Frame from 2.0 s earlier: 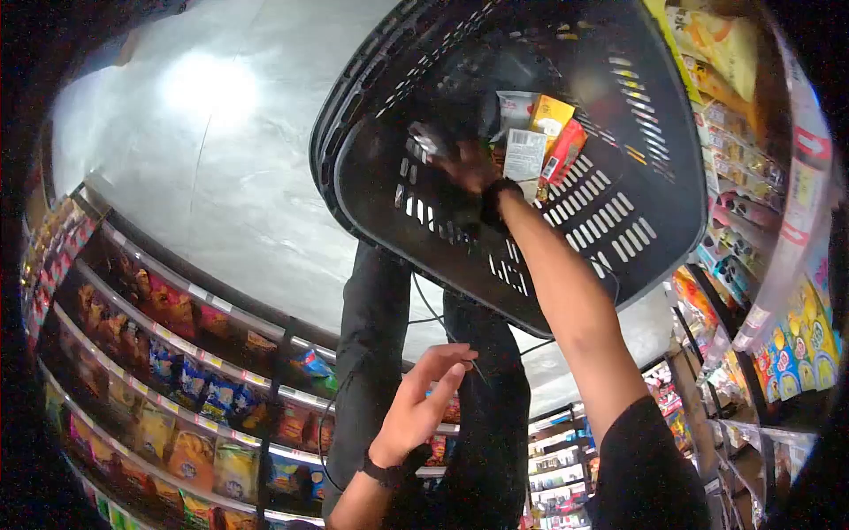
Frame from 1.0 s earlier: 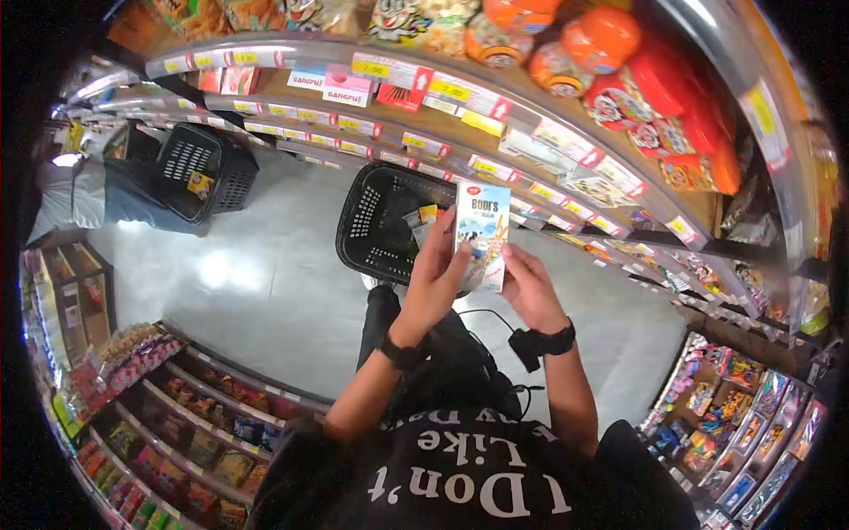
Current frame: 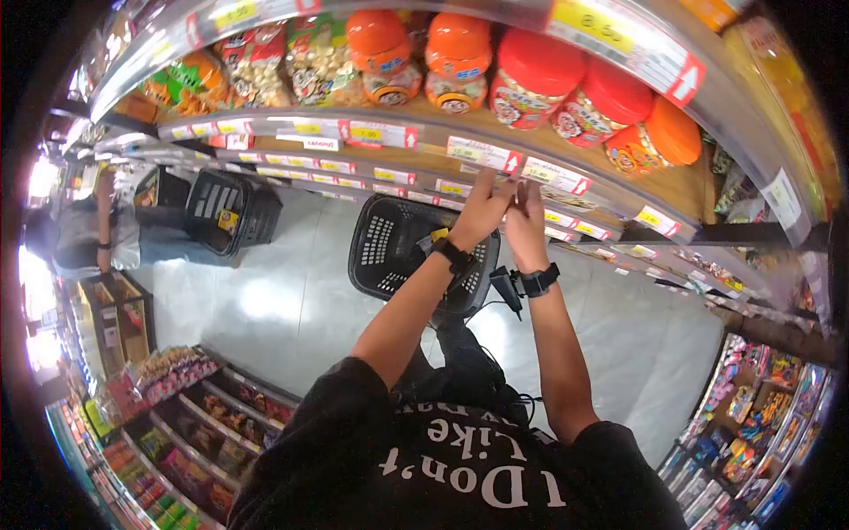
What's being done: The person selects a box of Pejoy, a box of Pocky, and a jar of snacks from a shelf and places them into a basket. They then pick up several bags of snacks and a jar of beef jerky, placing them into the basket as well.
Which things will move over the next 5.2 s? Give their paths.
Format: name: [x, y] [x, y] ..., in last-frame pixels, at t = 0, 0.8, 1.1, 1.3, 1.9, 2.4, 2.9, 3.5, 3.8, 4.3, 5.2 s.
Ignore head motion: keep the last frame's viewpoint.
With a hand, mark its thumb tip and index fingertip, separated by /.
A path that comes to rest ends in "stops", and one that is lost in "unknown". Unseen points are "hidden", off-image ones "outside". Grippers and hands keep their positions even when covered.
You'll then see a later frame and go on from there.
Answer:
white Pejoy box: [433, 261] [433, 261] [443, 259] [444, 260] [403, 263] [397, 272] [412, 219] [405, 156] [404, 151] [416, 126] [416, 126]
red Pocky box: [454, 245] [454, 245] [454, 245] [454, 245] [454, 245] [454, 245] [454, 245] [454, 245] [454, 245] [454, 245] [439, 258]
left hand: [512, 185]/[509, 173] [431, 276]/[430, 274] [453, 260]/[447, 254] [451, 266]/[446, 263] [402, 279]/[394, 265] [371, 307]/[370, 279] [380, 247]/[384, 229] [380, 157]/[383, 142] [382, 167]/[375, 143] [411, 255]/[410, 252] [436, 271]/[438, 275]
right hand: [509, 201]/[518, 169] [446, 268]/[447, 270] [444, 259]/[447, 256] [449, 257]/[450, 260] [420, 277]/[429, 256] [418, 305]/[419, 269] [427, 256]/[425, 224] [414, 157]/[419, 157] [421, 173]/[429, 149] [442, 247]/[442, 245] [441, 258]/[446, 256]

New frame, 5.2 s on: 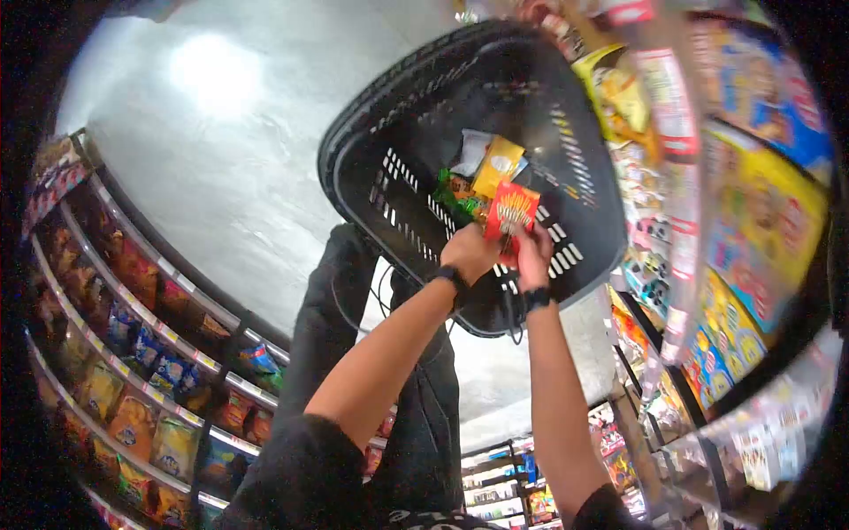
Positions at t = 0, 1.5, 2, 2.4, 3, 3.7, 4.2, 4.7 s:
yellow Pejoy box: [499, 166] [499, 166] [499, 166] [499, 166] [499, 167] [544, 316] [760, 498] hidden

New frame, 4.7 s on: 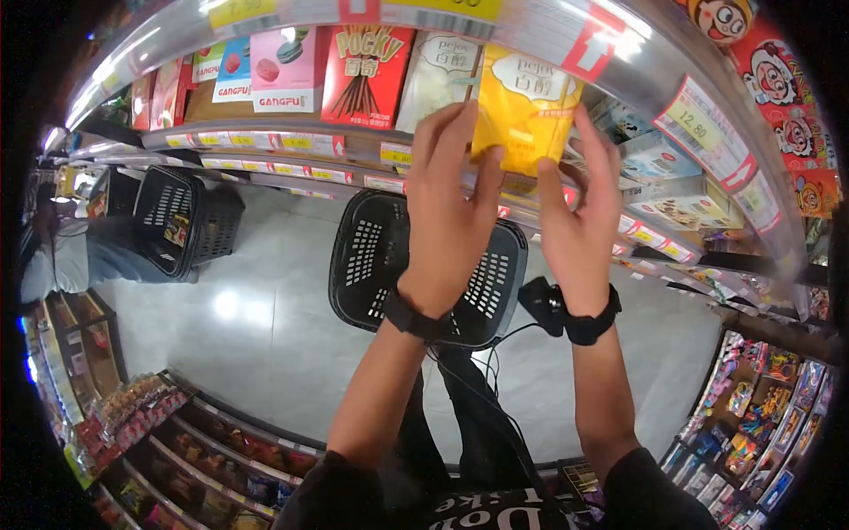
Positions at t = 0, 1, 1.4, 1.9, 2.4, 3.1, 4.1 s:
yellow Pejoy box: [527, 106] [512, 130] stops
light blue Bobi's biscuit box: [442, 250] [442, 250] [442, 250] [449, 253] [414, 301] [620, 384] [629, 189]
left hand: [495, 152]/[482, 105] [404, 208]/[413, 199] [438, 280]/[436, 278] [459, 268]/[455, 266] [419, 315]/[419, 312] [536, 418]/[558, 360] [619, 198]/[606, 147]
right hand: [550, 164]/[579, 106] [490, 240]/[488, 217] [456, 268]/[457, 272] [459, 261]/[461, 261] [438, 315]/[438, 308] [588, 384]/[605, 340] [634, 186]/[628, 181]

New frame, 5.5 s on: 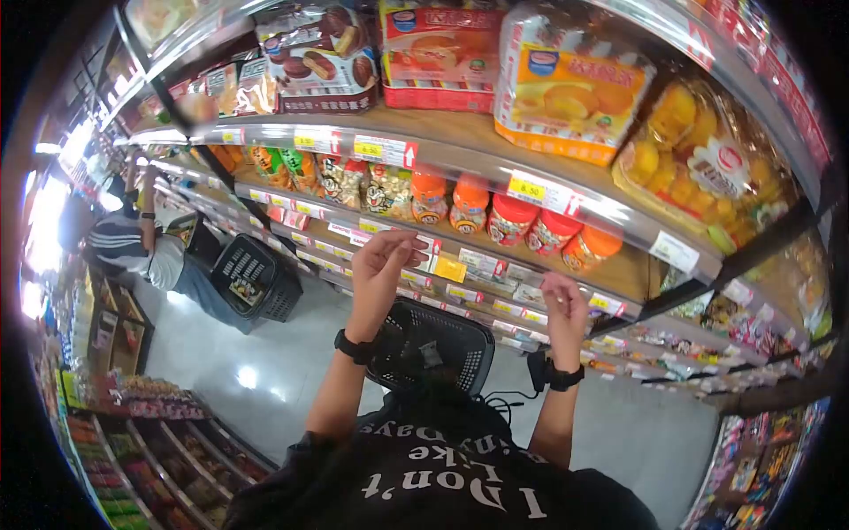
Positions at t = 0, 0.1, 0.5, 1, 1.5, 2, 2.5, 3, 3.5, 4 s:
orange-lidded snack jar: [590, 248] [590, 248] [592, 249] [528, 321] [475, 327] [410, 360] [413, 354] [415, 363] [406, 362] [406, 362]
left hand: [409, 244]/[416, 235] [429, 252]/[434, 242] [482, 279]/[491, 268] [508, 311]/[521, 291] [464, 349]/[465, 309] [402, 371]/[396, 350] [416, 354]/[412, 351] [411, 357]/[413, 357] [406, 329]/[410, 326] [538, 272]/[536, 244]
right hand: [545, 289]/[551, 275] [562, 288]/[578, 272] [579, 252]/[619, 237] [530, 317]/[557, 299] [481, 327]/[488, 314] [404, 369]/[413, 348] [410, 360]/[407, 349] [410, 368]/[412, 360] [417, 338]/[419, 331] [568, 248]/[583, 236]

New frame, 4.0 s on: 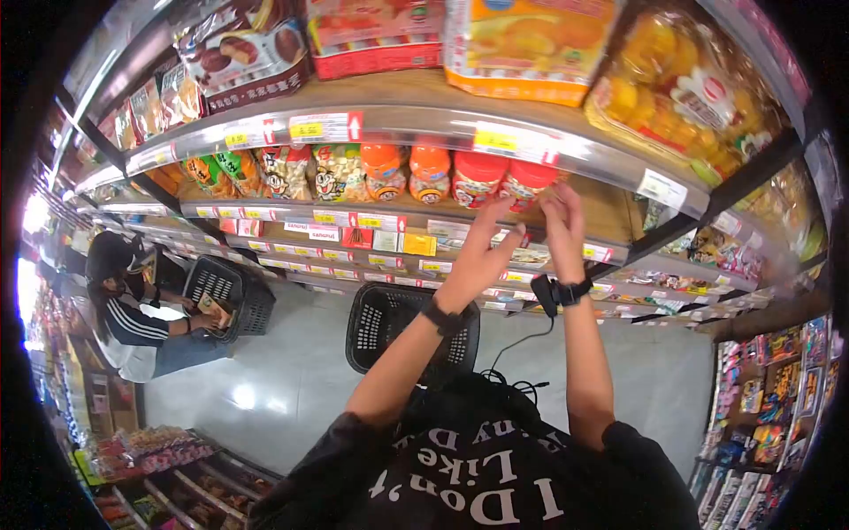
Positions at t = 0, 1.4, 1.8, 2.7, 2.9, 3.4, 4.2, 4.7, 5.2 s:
red-lidded snack jar: [528, 183] [406, 300] [388, 333] stops
red-lidded snack jar: [478, 179] [478, 179] hidden hidden hidden hidden [477, 178] [448, 248] [375, 331]
left hand: [519, 232]/[511, 201] [412, 308]/[400, 302] [393, 335]/[390, 332] [394, 333]/[388, 331] [396, 337]/[398, 336] [379, 305]/[389, 298] [488, 217]/[460, 180] [444, 277]/[427, 248] [387, 345]/[373, 333]
right hand: [545, 200]/[558, 185] [423, 308]/[423, 299] [396, 336]/[402, 329] [403, 333]/[404, 328] [411, 333]/[414, 333] [425, 327]/[422, 319] [482, 210]/[501, 171] [491, 236]/[484, 225] [388, 330]/[397, 330]

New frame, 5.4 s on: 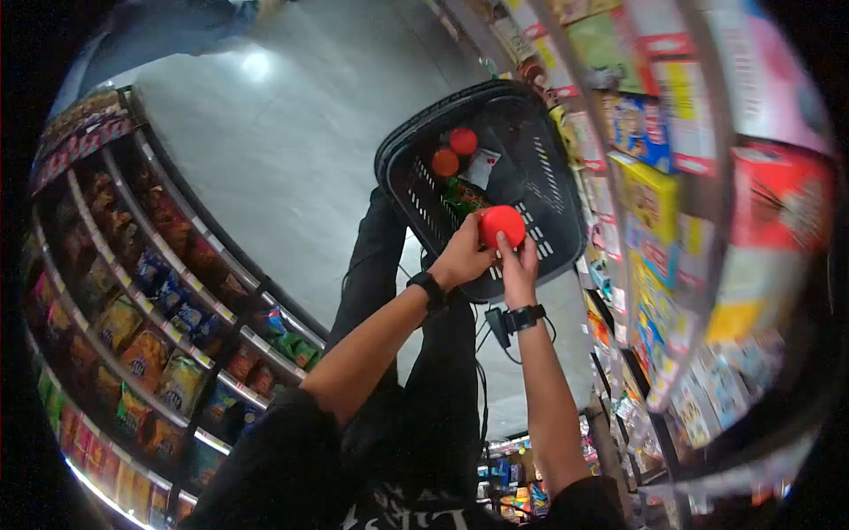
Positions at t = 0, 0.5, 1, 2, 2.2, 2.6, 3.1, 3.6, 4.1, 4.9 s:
red-lidded snack jar: [500, 228] [507, 180] stops
green snack bag: [464, 197] [464, 197] [471, 200] [480, 208] [502, 202] [602, 125] [472, 78] hidden hidden hidden
left hand: [494, 249]/[488, 215] [514, 187]/[511, 176] [481, 194]/[480, 188] [492, 221]/[475, 216] [507, 237]/[489, 200] [555, 179]/[511, 47] [455, 89]/[444, 59] unknown
right hand: [504, 232]/[507, 230] [514, 177]/[512, 177] [506, 199]/[505, 202] [484, 246]/[503, 216] [495, 259]/[534, 224] [548, 210]/[636, 120] [455, 131]/[493, 97] unknown

